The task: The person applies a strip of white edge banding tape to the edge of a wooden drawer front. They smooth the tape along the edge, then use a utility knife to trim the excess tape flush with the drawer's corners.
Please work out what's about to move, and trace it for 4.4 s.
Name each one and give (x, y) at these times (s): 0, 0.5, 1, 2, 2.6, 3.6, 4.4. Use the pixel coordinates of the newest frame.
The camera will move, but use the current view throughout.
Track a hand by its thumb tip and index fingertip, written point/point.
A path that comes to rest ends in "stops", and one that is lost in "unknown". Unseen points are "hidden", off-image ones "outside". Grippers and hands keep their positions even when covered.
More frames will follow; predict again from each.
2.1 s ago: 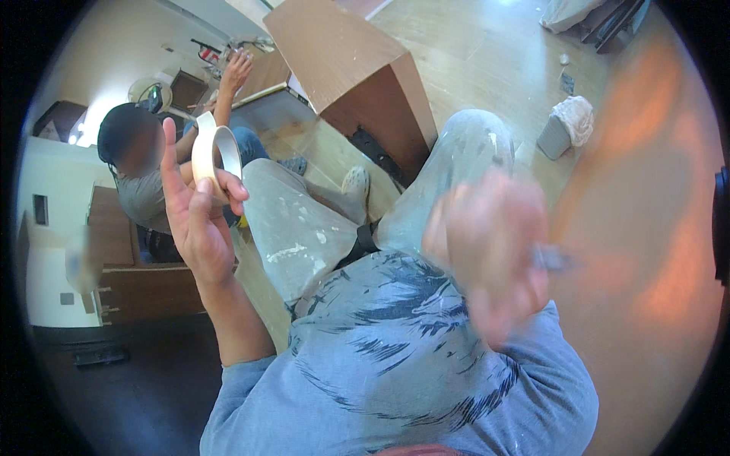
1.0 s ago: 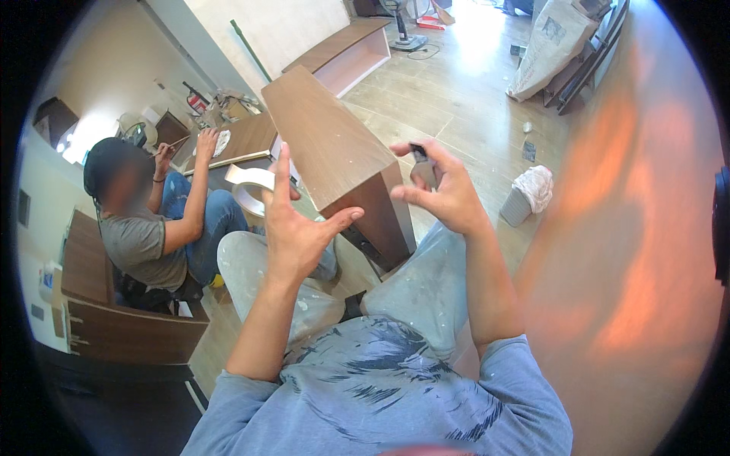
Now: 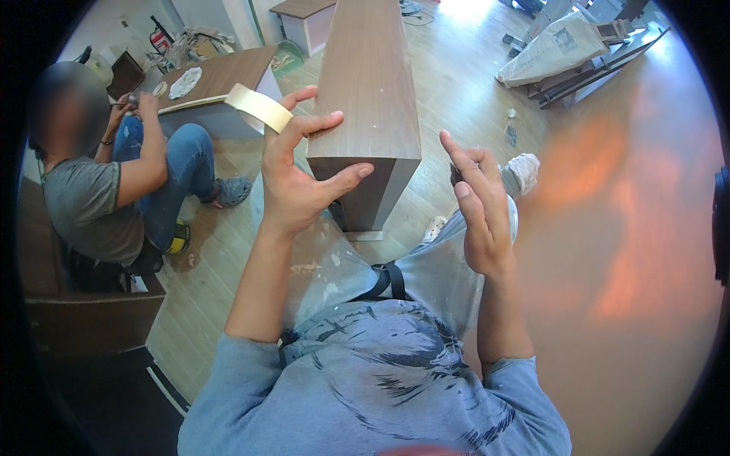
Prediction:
roll of cream masking tape: (259, 112) (250, 124) (256, 126) stops
small utility knife: (456, 176) (443, 176) (437, 173) (428, 164) (431, 163) (430, 168) (436, 171)
wooden drawer with brown front: (365, 114) (363, 122) (366, 120) (367, 122) (368, 125) stops
left hand: (369, 172)/(338, 117) (386, 169)/(330, 108) (391, 163)/(339, 107) (390, 166)/(339, 113) (385, 163)/(340, 117) (391, 170)/(341, 121) (393, 172)/(340, 123)
right hand: (443, 187)/(445, 132) (431, 199)/(440, 171) (428, 184)/(445, 163) (419, 176)/(441, 162) (416, 175)/(434, 148) (417, 180)/(436, 162) (426, 182)/(443, 168)

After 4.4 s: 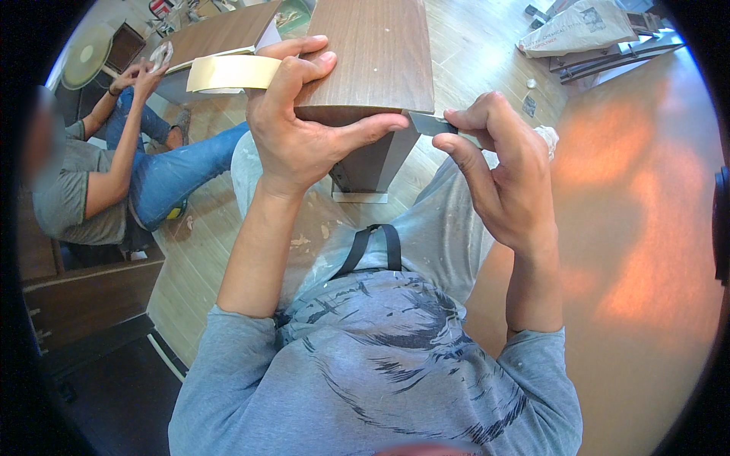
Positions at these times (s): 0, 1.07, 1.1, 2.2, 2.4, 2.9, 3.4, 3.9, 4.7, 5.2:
roll of cream masking tape: (234, 74) (232, 84) (233, 82) (235, 77) (234, 77) (234, 76) (233, 80) (230, 98) (268, 106) (257, 106)
small utility knife: (447, 129) (443, 142) (443, 140) (440, 128) (440, 128) (450, 129) (508, 112) (471, 131) (464, 137) (471, 140)
wooden drawer with brown front: (371, 80) (365, 86) (366, 84) (364, 75) (363, 75) (362, 75) (359, 75) (362, 43) stops
left hand: (396, 127)/(331, 69) (393, 132)/(331, 74) (393, 132)/(331, 73) (392, 123)/(331, 71) (394, 124)/(330, 70) (396, 127)/(330, 68) (395, 128)/(328, 70) (380, 130)/(355, 87) (383, 134)/(399, 118) (388, 130)/(386, 112)
right hand: (434, 142)/(457, 126) (427, 153)/(447, 137) (427, 153)/(447, 136) (421, 141)/(447, 124) (423, 143)/(450, 125) (434, 141)/(457, 128) (499, 116)/(511, 123) (466, 137)/(468, 128) (450, 135)/(452, 120) (449, 134)/(452, 121)

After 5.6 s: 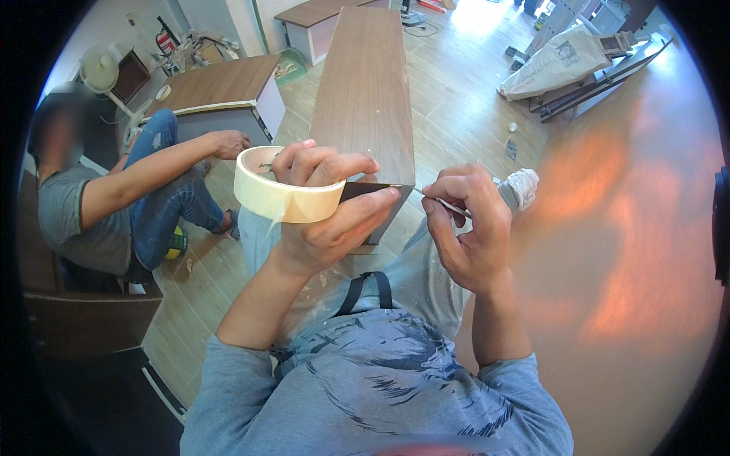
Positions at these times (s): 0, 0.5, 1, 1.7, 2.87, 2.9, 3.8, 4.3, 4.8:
roll of cream masking tape: (287, 187) (257, 155) (263, 151) (271, 158) (270, 158) (269, 158) (258, 149) stops
small utility knife: (448, 205) (425, 207) (440, 207) (441, 195) (453, 198) (461, 200) (445, 198) (443, 206) (443, 204)
wooden drawer with brown front: (364, 123) (362, 142) (361, 142) (359, 130) (358, 128) (357, 128) (364, 128) stops
left hand: (382, 206)/(388, 198) (378, 191)/(356, 160) (382, 194)/(352, 171) (382, 198)/(354, 173) (383, 198)/(352, 176) (383, 198)/(352, 175) (401, 193)/(342, 176) stops
right hand: (430, 201)/(431, 191) (409, 200)/(403, 179) (417, 201)/(420, 184) (418, 192)/(420, 178) (425, 193)/(429, 186) (429, 195)/(434, 188) (443, 207)/(434, 176) (437, 211)/(429, 182) (435, 212)/(427, 182)

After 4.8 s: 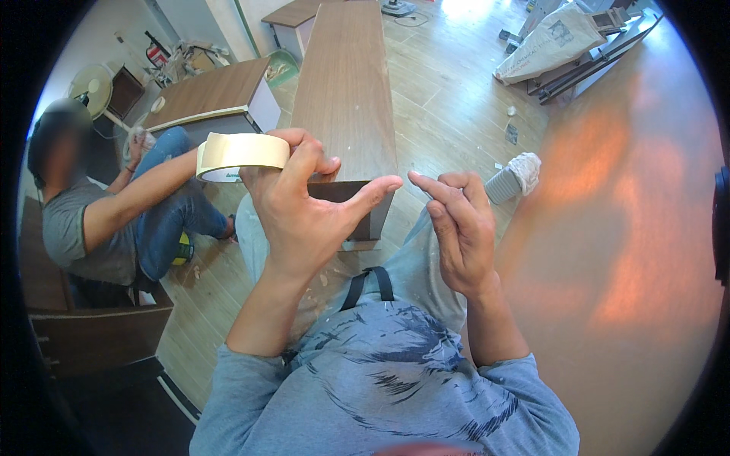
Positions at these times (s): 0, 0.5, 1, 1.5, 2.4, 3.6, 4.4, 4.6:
roll of cream masking tape: (242, 156) (243, 156) (246, 152) (249, 153) (247, 149) (262, 133) hidden hidden
small utility knife: (435, 196) (429, 193) (430, 188) (428, 192) (429, 193) (440, 179) (432, 198) (419, 201)
wooden drawer with brown front: (344, 122) (345, 123) (345, 123) (346, 121) (344, 123) (347, 135) (367, 157) (359, 185)
left hand: (395, 190)/(328, 172) (385, 194)/(325, 173) (394, 186)/(327, 178) (390, 189)/(328, 179) (369, 194)/(331, 174) (363, 187)/(345, 167) (386, 175)/(340, 175) (368, 167)/(349, 169)
right hand: (427, 204)/(416, 174) (429, 199)/(416, 175) (432, 190)/(423, 180) (428, 196)/(419, 184) (411, 200)/(412, 182) (413, 177)/(416, 168) (416, 210)/(426, 180) (401, 209)/(418, 190)

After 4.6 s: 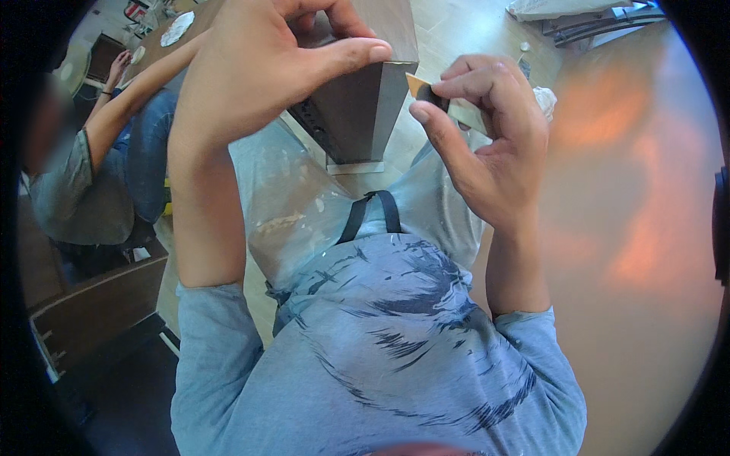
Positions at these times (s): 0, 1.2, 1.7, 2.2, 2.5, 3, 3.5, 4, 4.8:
roll of cream masking tape: hidden hidden hidden hidden hidden hidden outside outside (144, 38)
small utility knife: (443, 100) (424, 81) (429, 80) (437, 80) (442, 81) (462, 88) (504, 86) (491, 101) (484, 100)
wooden drawer with brown front: (365, 74) (362, 68) (364, 67) (363, 68) (363, 68) (364, 69) (353, 11) stops
left hand: (377, 52)/(351, 56) (362, 56)/(350, 50) (368, 59)/(353, 51) (371, 59)/(361, 50) (364, 62)/(352, 57) (369, 65)/(358, 48) (366, 78)/(375, 59) (370, 72)/(389, 59) (209, 28)/(205, 40)
right hand: (419, 109)/(443, 86) (393, 87)/(424, 80) (400, 84)/(433, 86) (413, 88)/(445, 89) (420, 88)/(453, 93) (437, 91)/(466, 99) (487, 87)/(510, 98) (474, 99)/(494, 107) (445, 112)/(455, 93)

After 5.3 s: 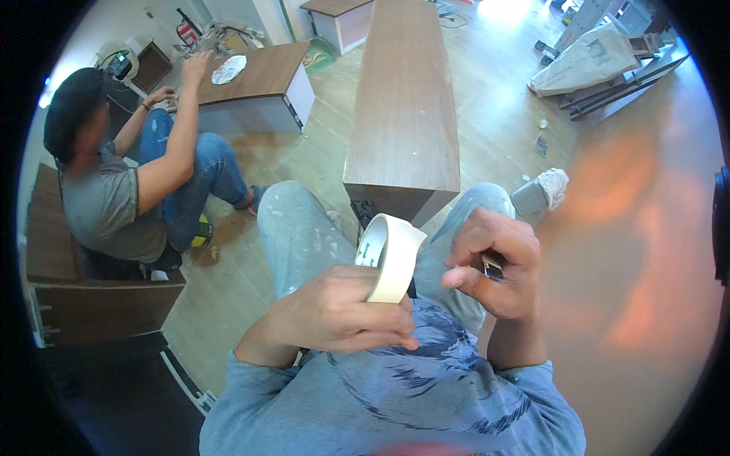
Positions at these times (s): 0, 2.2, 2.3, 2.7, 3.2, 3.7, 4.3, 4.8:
roll of cream masking tape: (388, 259) (481, 222) (484, 222) (486, 202) (484, 198) (484, 196) (484, 192) (484, 190)
small utility knife: (493, 267) (499, 254) (501, 253) (503, 229) (501, 222) (501, 223) (502, 219) (503, 216)
left hand: (406, 350)/(401, 332) (344, 222)/(338, 210) (345, 220)/(339, 207) (337, 200)/(335, 186) (338, 187)/(336, 179) stops
right hand: (436, 287)/(451, 262) (464, 241)/(493, 242) (465, 237)/(493, 239) (463, 214)/(497, 217) (461, 208)/(493, 210) (462, 209)/(492, 212) (462, 205)/(496, 211) (463, 202)/(498, 207)

